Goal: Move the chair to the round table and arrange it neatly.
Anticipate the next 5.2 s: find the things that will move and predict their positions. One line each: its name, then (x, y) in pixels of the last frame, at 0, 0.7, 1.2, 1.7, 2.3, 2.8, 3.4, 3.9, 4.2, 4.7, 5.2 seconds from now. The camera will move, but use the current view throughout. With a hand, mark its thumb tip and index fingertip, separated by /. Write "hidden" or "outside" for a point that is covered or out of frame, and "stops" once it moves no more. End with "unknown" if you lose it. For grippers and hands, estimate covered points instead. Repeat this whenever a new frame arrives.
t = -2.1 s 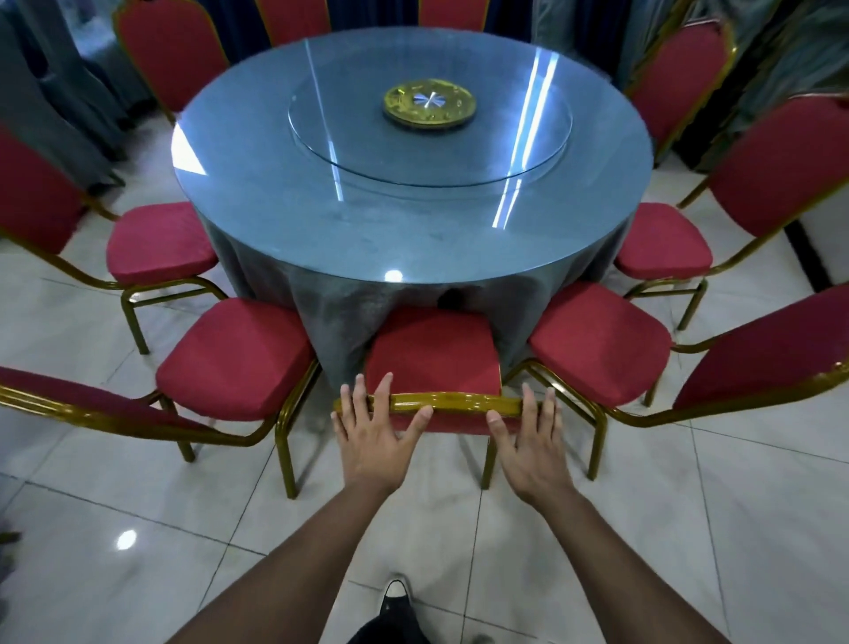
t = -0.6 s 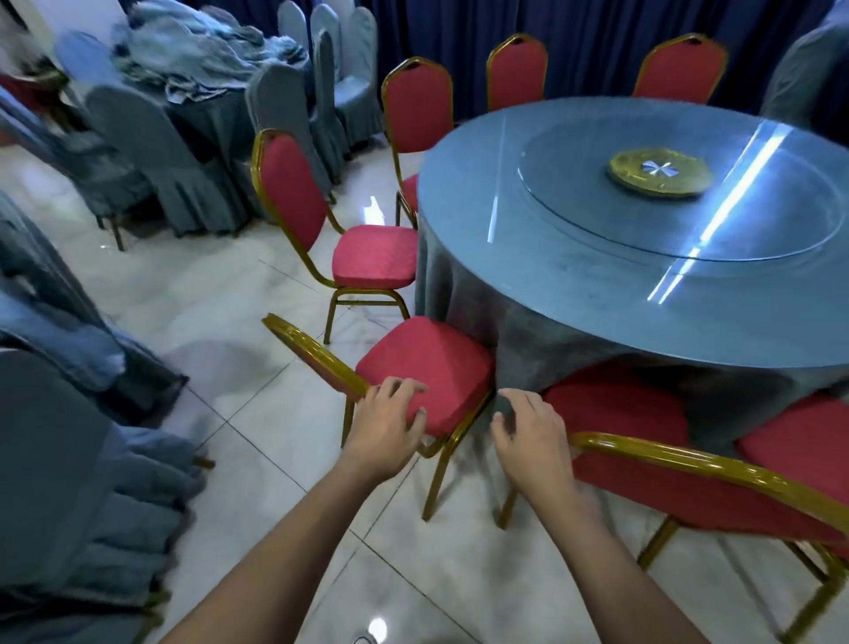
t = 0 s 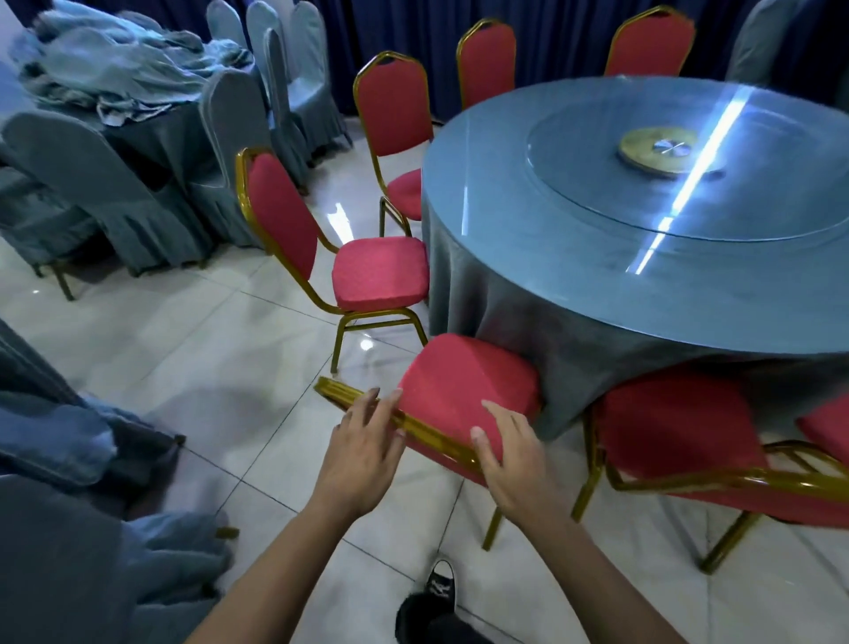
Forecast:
red chair with gold frame: (448, 405) (448, 414) (456, 369) (477, 345) (488, 344) (483, 358) stops
red chair with gold frame: (342, 252) (342, 252) (342, 252) (342, 252) (342, 252) (342, 252) (342, 252) (349, 248) (353, 255) (376, 247) (413, 236)
left hand: (399, 422)/(398, 387) (374, 397)/(379, 361) (367, 307)/(384, 290) (405, 261)/(418, 250) (358, 229)/(371, 228) (245, 165)/(259, 162) (218, 150)/(231, 147) (243, 145)/(260, 147) (239, 141)/(263, 151) (272, 133)/(297, 136) (329, 115)/(351, 119)
right hand: (476, 425)/(479, 401) (451, 424)/(467, 425) (427, 342)/(456, 343) (457, 294)/(480, 298) (399, 250)/(401, 256) (285, 180)/(294, 183) (248, 159)/(258, 163) (238, 150)/(251, 162) (238, 158)/(262, 182) (272, 150)/(294, 162) (325, 129)/(347, 146)

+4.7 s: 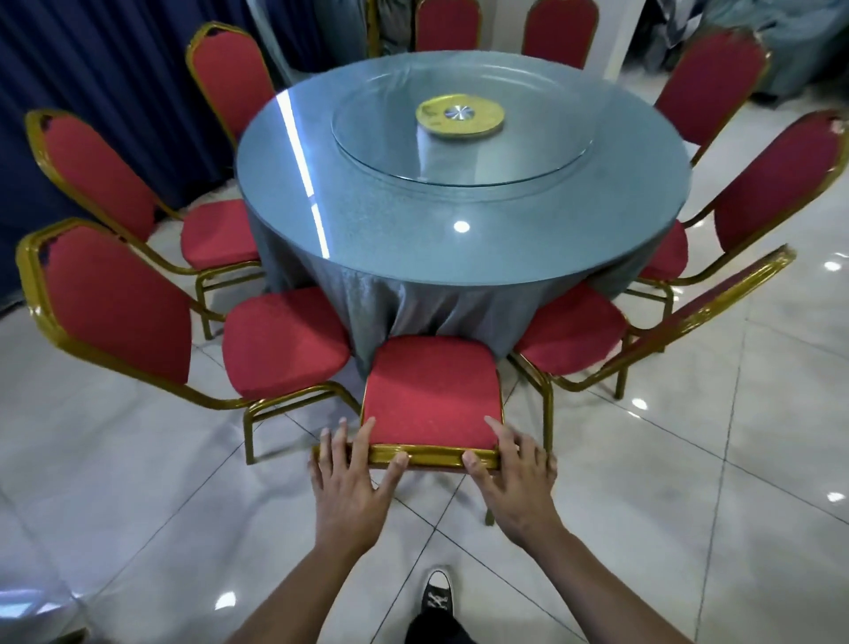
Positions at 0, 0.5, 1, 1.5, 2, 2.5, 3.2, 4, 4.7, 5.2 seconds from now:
red chair with gold frame: (430, 412) (411, 362) (414, 359) (415, 369) stops
red chair with gold frame: (232, 339) (232, 339) (232, 339) (232, 339) (232, 339) (232, 339) (230, 325) (219, 344) (275, 298) (294, 292)
left hand: (398, 455)/(371, 417) (348, 337)/(333, 316) (350, 331)/(339, 318) (216, 329)/(224, 315) (9, 316)/(27, 302) outside (40, 224)/(66, 238) outside (106, 175)/(135, 191) (104, 175)/(128, 177)
right hand: (472, 453)/(488, 417) (407, 345)/(431, 331) (408, 339)/(428, 338) (270, 330)/(277, 316) (92, 318)/(96, 300) (26, 254)/(31, 247) (33, 287)/(56, 270) (28, 338)/(42, 319) (124, 241)/(130, 236) (130, 234)/(139, 229)

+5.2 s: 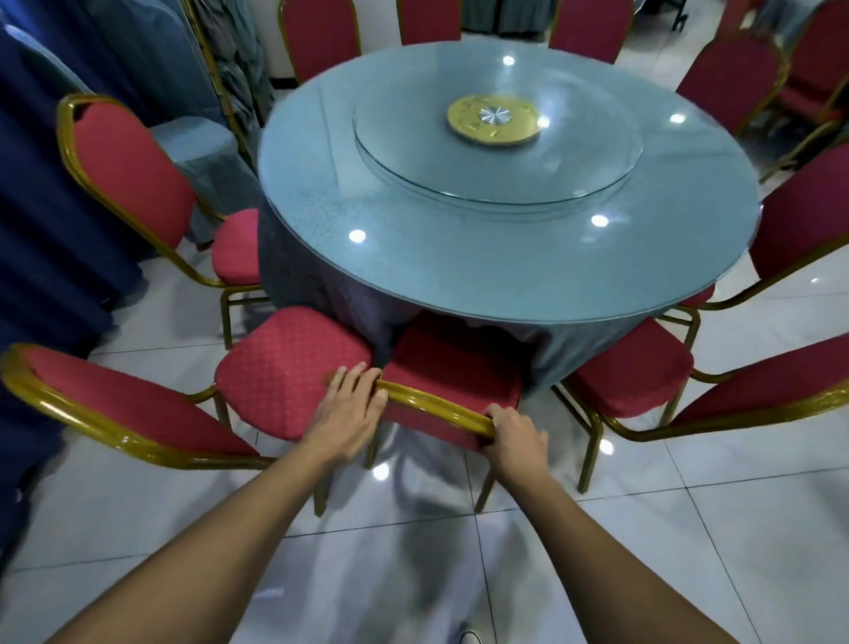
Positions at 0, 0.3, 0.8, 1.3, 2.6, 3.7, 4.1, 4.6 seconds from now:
red chair with gold frame: (252, 385) (252, 385) (252, 385) (246, 384) (283, 326) (279, 340) stops
red chair with gold frame: (179, 212) (179, 212) (179, 212) (179, 212) (179, 212) (205, 196) (205, 210) (180, 211)
left hand: (379, 389)/(377, 371) (293, 418)/(305, 398) (67, 410)/(93, 400) (14, 351)/(48, 365) (95, 228)/(123, 233) (83, 109)/(95, 105) (69, 112)/(81, 112) (28, 96)/(45, 101)
right hand: (484, 438)/(484, 424) (421, 424)/(441, 400) (160, 433)/(181, 407) (94, 392)/(117, 397) (145, 292)/(157, 305) (78, 154)/(99, 146) (68, 167)/(76, 151) (41, 145)/(54, 135)

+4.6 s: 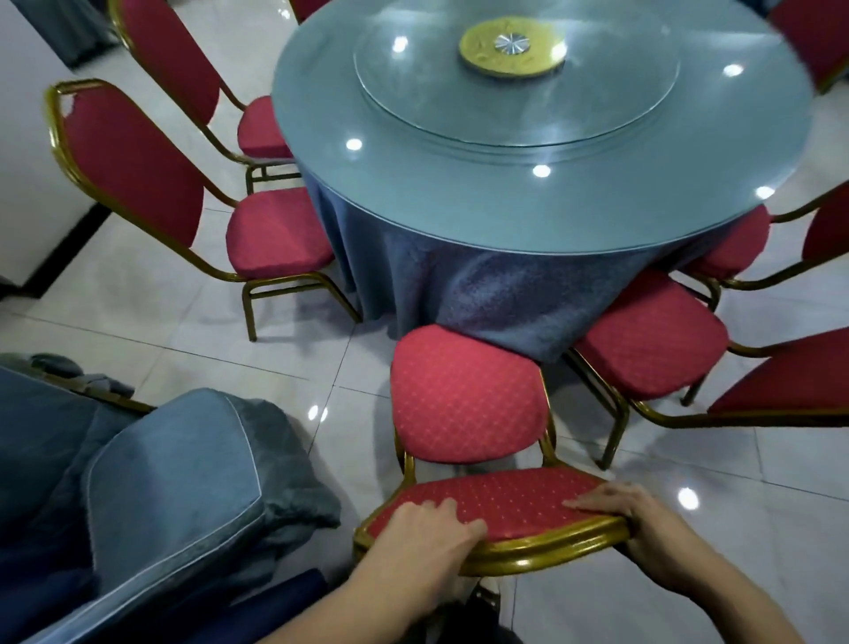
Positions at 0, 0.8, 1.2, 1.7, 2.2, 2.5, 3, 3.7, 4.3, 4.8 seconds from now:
red chair with gold frame: (677, 352) (677, 352) (677, 352) (677, 352) (677, 352) (677, 352) (704, 355) (655, 322) (640, 329) (640, 329)
red chair with gold frame: (478, 438) (410, 374) (418, 314) (399, 320) stops
left hand: (461, 562)/(476, 521) (305, 412)/(322, 392) (316, 303)/(334, 297) (447, 330)/(461, 312) (848, 423)/(833, 405) outside outside (723, 377)/(724, 355) (711, 366)/(703, 348) (522, 362)/(521, 349)
right hand: (594, 532)/(566, 507) (442, 447)/(412, 425) (438, 350)/(425, 346) (484, 345)/(480, 329) outside outside outside (808, 304)/(801, 308) (805, 342)/(834, 310) (597, 333)/(593, 301)

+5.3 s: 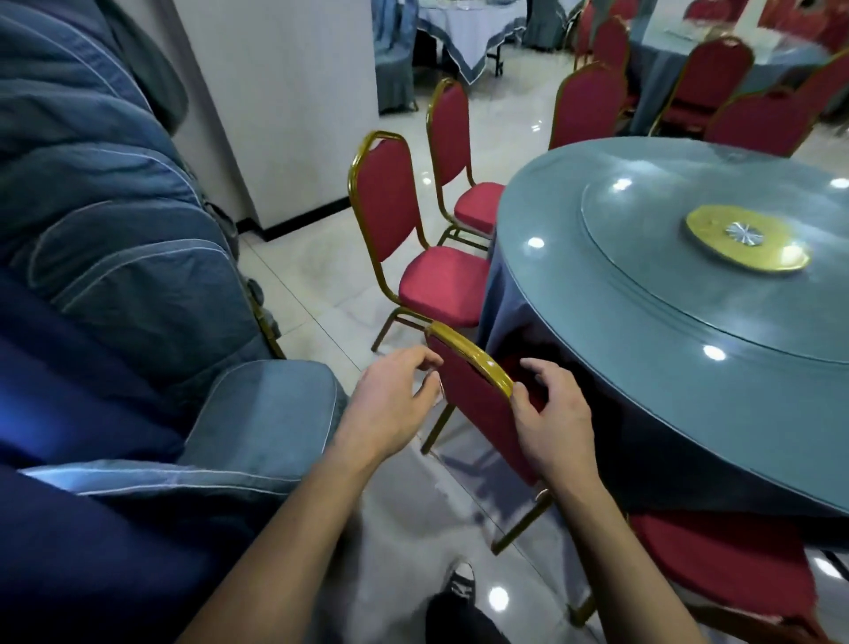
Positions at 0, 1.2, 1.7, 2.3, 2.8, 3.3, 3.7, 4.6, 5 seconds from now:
red chair with gold frame: (418, 252) (418, 252) (418, 252) (418, 252) (425, 258) (449, 270) (472, 280) (468, 310) (468, 310)
left hand: (436, 370)/(442, 355) (402, 156)/(407, 154) (378, 111)/(384, 111) (393, 107)/(399, 107) (385, 130)/(386, 145) (404, 132)/(405, 149) (430, 141)/(435, 156) (414, 88)/(422, 91) (422, 77)/(429, 80)
right hand: (515, 380)/(520, 356) (425, 174)/(428, 166) (402, 126)/(404, 118) (410, 122)/(413, 116) (372, 151)/(374, 162) (393, 165)/(384, 177) (420, 173)/(407, 181) (421, 105)/(425, 107) (427, 90)/(434, 90)

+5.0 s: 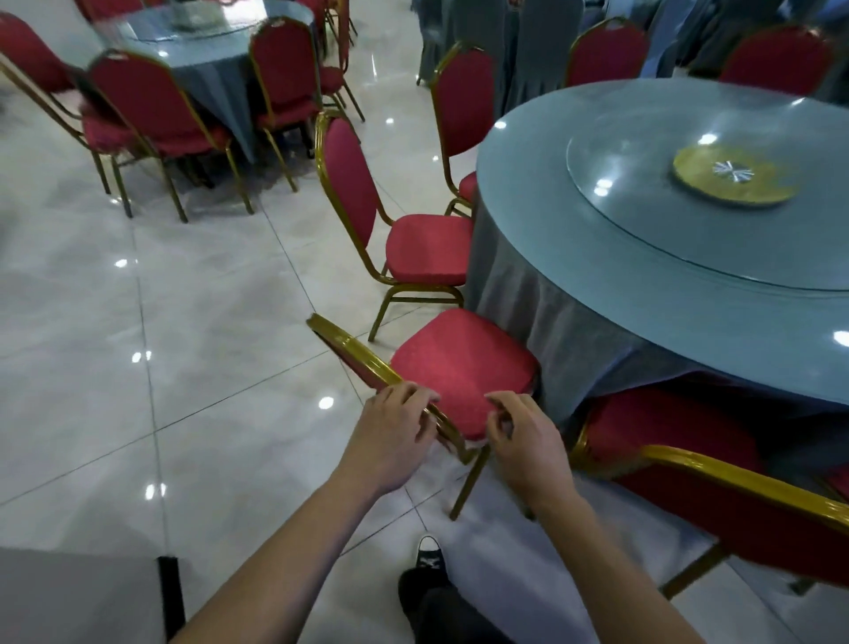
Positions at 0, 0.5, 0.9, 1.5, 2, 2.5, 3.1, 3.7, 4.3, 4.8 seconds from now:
red chair with gold frame: (438, 372) (434, 371) (433, 379) (461, 353) (485, 338) (490, 339) (483, 338) stops
red chair with gold frame: (391, 223) (391, 223) (391, 223) (391, 223) (391, 223) (391, 223) (391, 223) (389, 204) (403, 202) (437, 196)
left hand: (428, 409)/(435, 392) (340, 340)/(352, 329) (327, 326)/(349, 313) (367, 272)/(389, 264) (411, 237)/(430, 235) (385, 237)/(402, 233) (300, 153)/(314, 146) (313, 117)/(328, 116) (339, 97)/(358, 105) (388, 82)/(410, 96)
right hand: (488, 410)/(484, 393) (404, 364)/(399, 388) (398, 372)/(394, 393) (427, 324)/(425, 341) (463, 289)/(459, 302) (418, 247)/(416, 259) (325, 181)/(329, 180) (319, 130)/(327, 142) (336, 132)/(353, 151) (381, 116)/(395, 135)

